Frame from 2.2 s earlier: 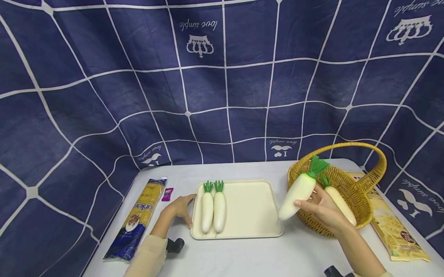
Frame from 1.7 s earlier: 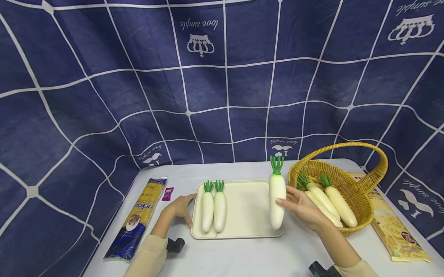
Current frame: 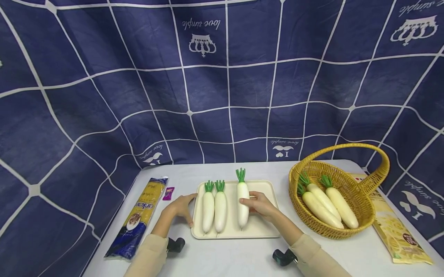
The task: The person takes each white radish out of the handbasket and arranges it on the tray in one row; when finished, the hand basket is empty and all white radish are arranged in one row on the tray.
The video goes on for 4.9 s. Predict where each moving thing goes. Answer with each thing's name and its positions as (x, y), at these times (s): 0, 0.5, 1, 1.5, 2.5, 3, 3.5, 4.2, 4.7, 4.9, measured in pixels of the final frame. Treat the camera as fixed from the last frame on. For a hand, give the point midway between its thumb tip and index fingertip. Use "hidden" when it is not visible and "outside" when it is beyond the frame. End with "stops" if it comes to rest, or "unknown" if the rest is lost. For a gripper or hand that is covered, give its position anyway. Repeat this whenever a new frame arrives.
white radish with green leaves: (243, 202) (238, 205) (236, 207) (235, 209) stops
right hand: (240, 200) (234, 206) (232, 207) (232, 210) (232, 210) (232, 209) (231, 209) (245, 208) (269, 208) (282, 205)

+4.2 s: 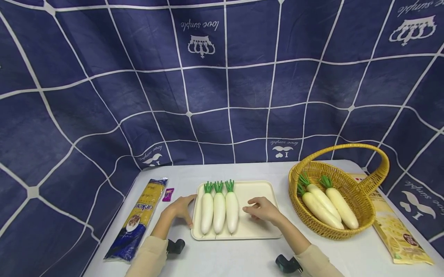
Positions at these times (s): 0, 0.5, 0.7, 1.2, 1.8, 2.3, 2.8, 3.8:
right hand: (244, 209) (269, 208) (282, 206) (309, 200) (321, 199) (322, 204) (321, 205) (315, 204)

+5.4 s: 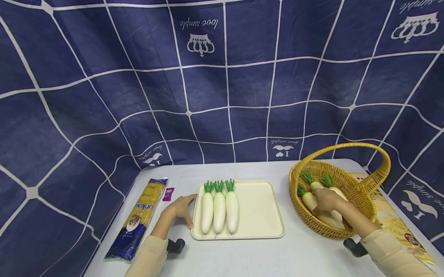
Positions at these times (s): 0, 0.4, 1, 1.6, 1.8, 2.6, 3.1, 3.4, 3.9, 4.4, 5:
yellowish white radish with green leaves: (319, 209) (320, 209) (321, 209) (324, 197) (323, 195) (327, 196) (326, 194) (320, 196) (301, 196) (279, 198) (265, 198)

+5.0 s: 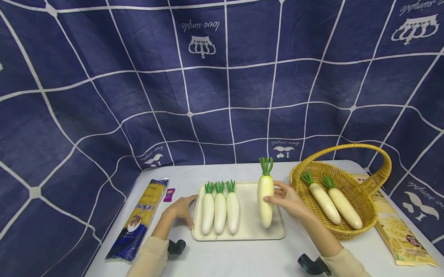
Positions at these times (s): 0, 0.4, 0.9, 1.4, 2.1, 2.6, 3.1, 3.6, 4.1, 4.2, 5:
yellowish white radish with green leaves: (266, 199) (259, 200) (253, 204) (250, 208) (249, 212) stops
right hand: (266, 193) (258, 193) (251, 198) (249, 203) (246, 209) (244, 206) (243, 207) (243, 209) stops

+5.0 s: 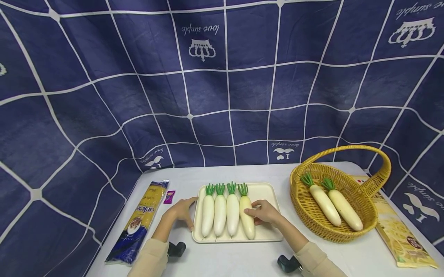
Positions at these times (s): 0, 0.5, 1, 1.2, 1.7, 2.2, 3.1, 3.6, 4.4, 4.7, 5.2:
right hand: (246, 212) (255, 217) (280, 215) (293, 212) (315, 198) (323, 199) (323, 202) (324, 201) (323, 197) (324, 198) (320, 205)

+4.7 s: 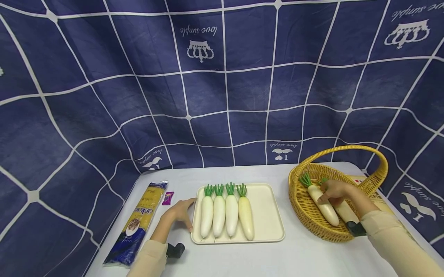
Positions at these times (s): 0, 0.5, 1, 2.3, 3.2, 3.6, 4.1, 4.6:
white radish with green leaves: (322, 203) (318, 205) (317, 205) (320, 204) (324, 194) (329, 194) (332, 193) (337, 195)
right hand: (322, 198) (318, 205) (316, 202) (318, 198) (325, 188) (332, 188) (338, 191) (341, 194)

